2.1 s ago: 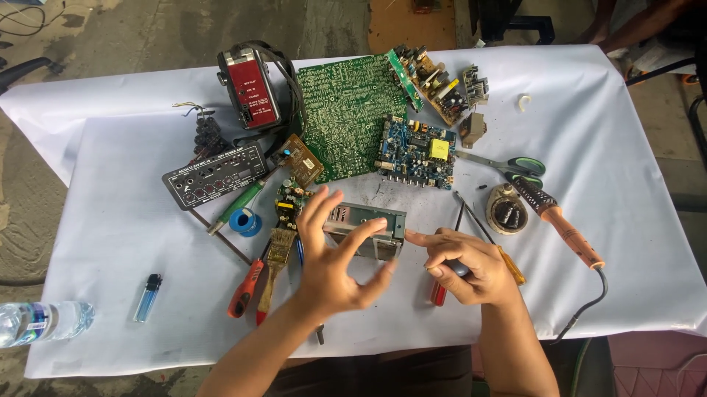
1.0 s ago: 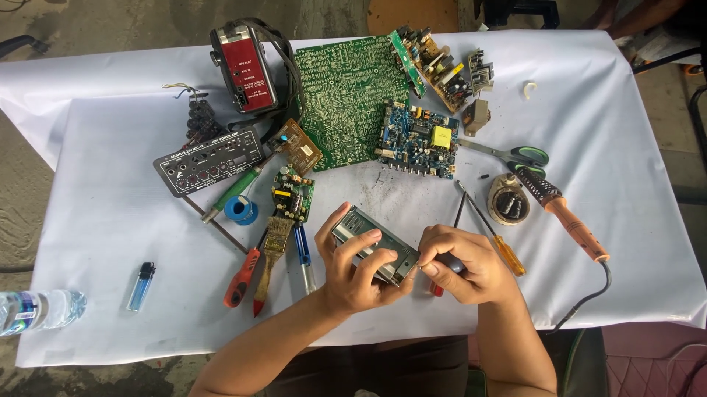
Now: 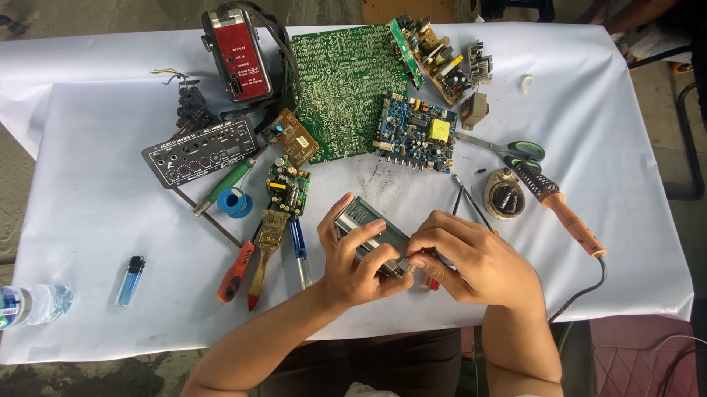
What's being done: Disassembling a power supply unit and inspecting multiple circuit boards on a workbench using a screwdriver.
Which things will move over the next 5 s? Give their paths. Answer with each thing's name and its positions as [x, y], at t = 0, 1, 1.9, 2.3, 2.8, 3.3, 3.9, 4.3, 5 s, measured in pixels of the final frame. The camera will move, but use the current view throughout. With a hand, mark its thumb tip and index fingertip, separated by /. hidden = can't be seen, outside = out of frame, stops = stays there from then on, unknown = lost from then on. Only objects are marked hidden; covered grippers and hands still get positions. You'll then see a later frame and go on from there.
screwdriver with blue-grey handle: [444, 259] [442, 250] [457, 245] [488, 255] [478, 259] [470, 253] stops
left hand: [411, 259]/[390, 259] [411, 257]/[394, 257] [413, 257]/[394, 253] [413, 255]/[396, 247] [413, 251]/[398, 249] [415, 250]/[399, 250] [415, 251]/[400, 249] [414, 250]/[399, 249] [416, 251]/[407, 248]
right hand: [416, 253]/[412, 255] [416, 255]/[409, 258] [436, 258]/[416, 240] [483, 278]/[498, 254] [465, 281]/[446, 264] [464, 272]/[447, 257] [463, 272]/[445, 254] [463, 276]/[446, 258] [460, 272]/[446, 252]

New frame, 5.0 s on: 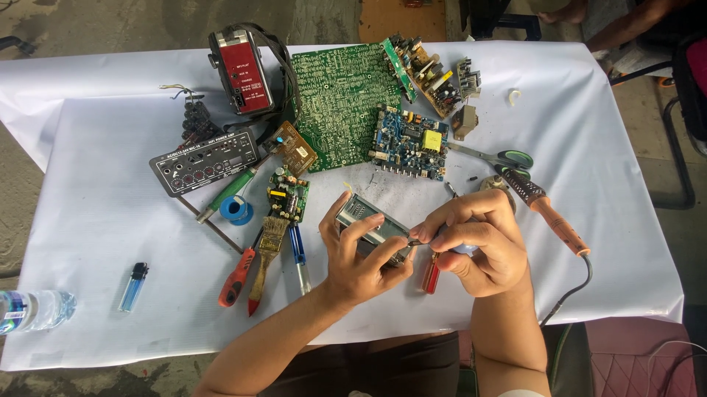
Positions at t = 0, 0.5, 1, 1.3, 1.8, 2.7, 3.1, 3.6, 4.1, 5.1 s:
screwdriver with blue-grey handle: [456, 243] [443, 232] [441, 226] [436, 239] [431, 233] [428, 246] [422, 230] [431, 238] [444, 236] [439, 230]
right hand: [449, 262]/[436, 244] [427, 272]/[457, 236] [433, 259]/[454, 221] [430, 269]/[441, 241] [414, 269]/[444, 237] [432, 263]/[441, 249] [436, 239]/[431, 242] [423, 265]/[446, 237] [417, 244]/[423, 238] [423, 256]/[427, 219]

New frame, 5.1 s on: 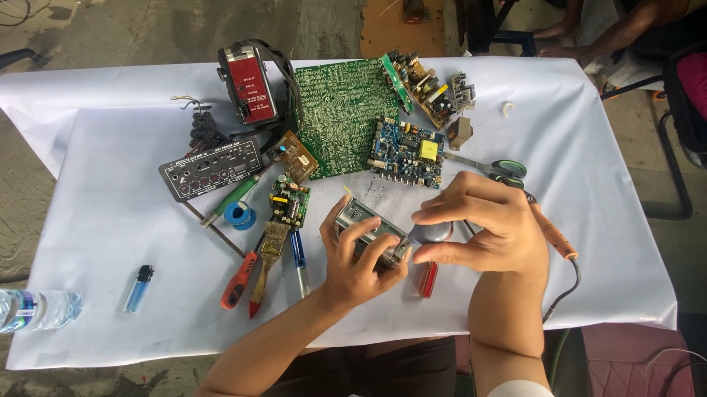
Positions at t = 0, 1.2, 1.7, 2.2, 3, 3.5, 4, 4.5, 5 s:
screwdriver with blue-grey handle: [431, 229] [430, 226] [432, 212] [430, 225] [429, 231] [423, 232] stops
right hand: [416, 254]/[419, 219] [417, 254]/[426, 218] [415, 229]/[427, 202] [427, 241]/[430, 215] [424, 241]/[413, 223] [432, 239]/[411, 227] [421, 263]/[440, 227] [423, 255]/[427, 232] [413, 256]/[428, 229]

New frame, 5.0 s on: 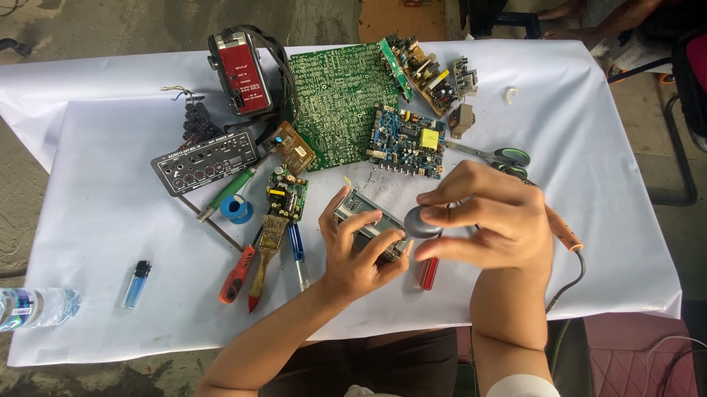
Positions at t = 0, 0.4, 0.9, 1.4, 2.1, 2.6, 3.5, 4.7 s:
screwdriver with blue-grey handle: [422, 223] [423, 224] [428, 222] [440, 216] [434, 227] [432, 223] [432, 209] [455, 197]
left hand: [406, 241]/[401, 235] [406, 242]/[401, 236] [409, 244]/[396, 233] [407, 241]/[398, 234] [408, 243]/[402, 239] [407, 243]/[399, 241] [400, 244]/[406, 250] [401, 246]/[406, 250]
right hand: [412, 252]/[428, 223] [421, 256]/[439, 224] [425, 256]/[437, 219] [426, 233]/[458, 206] [419, 252]/[450, 220] [423, 245]/[450, 216] [405, 227]/[433, 187] [456, 193]/[467, 179]

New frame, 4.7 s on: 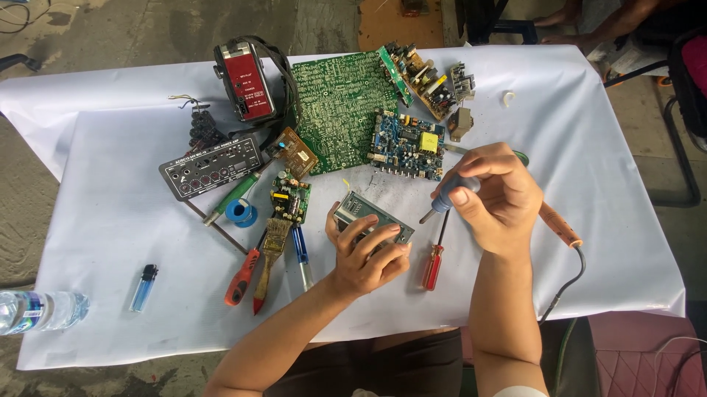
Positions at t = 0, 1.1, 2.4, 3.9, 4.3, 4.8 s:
perforated metal power supply unit: [372, 224] [369, 227] [370, 224] [356, 222] [355, 225] [363, 218]
screwdriver with blue-grey handle: [453, 193] [434, 229] [431, 225] [400, 212] [395, 220] [401, 214]
left hand: [403, 243]/[408, 247] [407, 243]/[386, 236] [406, 245]/[392, 235] [309, 189]/[319, 176] [314, 186]/[317, 174] [313, 192]/[313, 185]
right hand: [454, 190]/[464, 176] [406, 238]/[402, 237] [401, 241]/[400, 237] [382, 210]/[374, 208] [371, 250]/[372, 216] [380, 242]/[384, 207]

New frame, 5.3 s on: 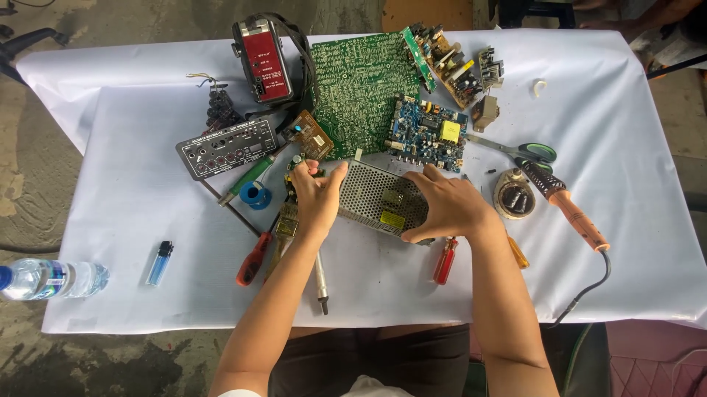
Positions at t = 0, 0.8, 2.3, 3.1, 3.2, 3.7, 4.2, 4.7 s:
screwdriver with blue-grey handle: hidden hidden hidden hidden hidden [433, 182] [445, 187] [452, 167]
left hand: [348, 164]/[320, 165] [349, 179]/[346, 163] [336, 175]/[341, 166] [351, 181]/[342, 172] [349, 181]/[341, 172] [351, 183]/[340, 176] [353, 191]/[344, 189] [371, 207]/[386, 196]
right hand: [404, 241]/[408, 178] [400, 226]/[401, 169] [397, 224]/[406, 176] [401, 220]/[419, 173] [401, 216]/[421, 171] [403, 210]/[427, 170] [413, 211]/[438, 169] [444, 169]/[443, 141]

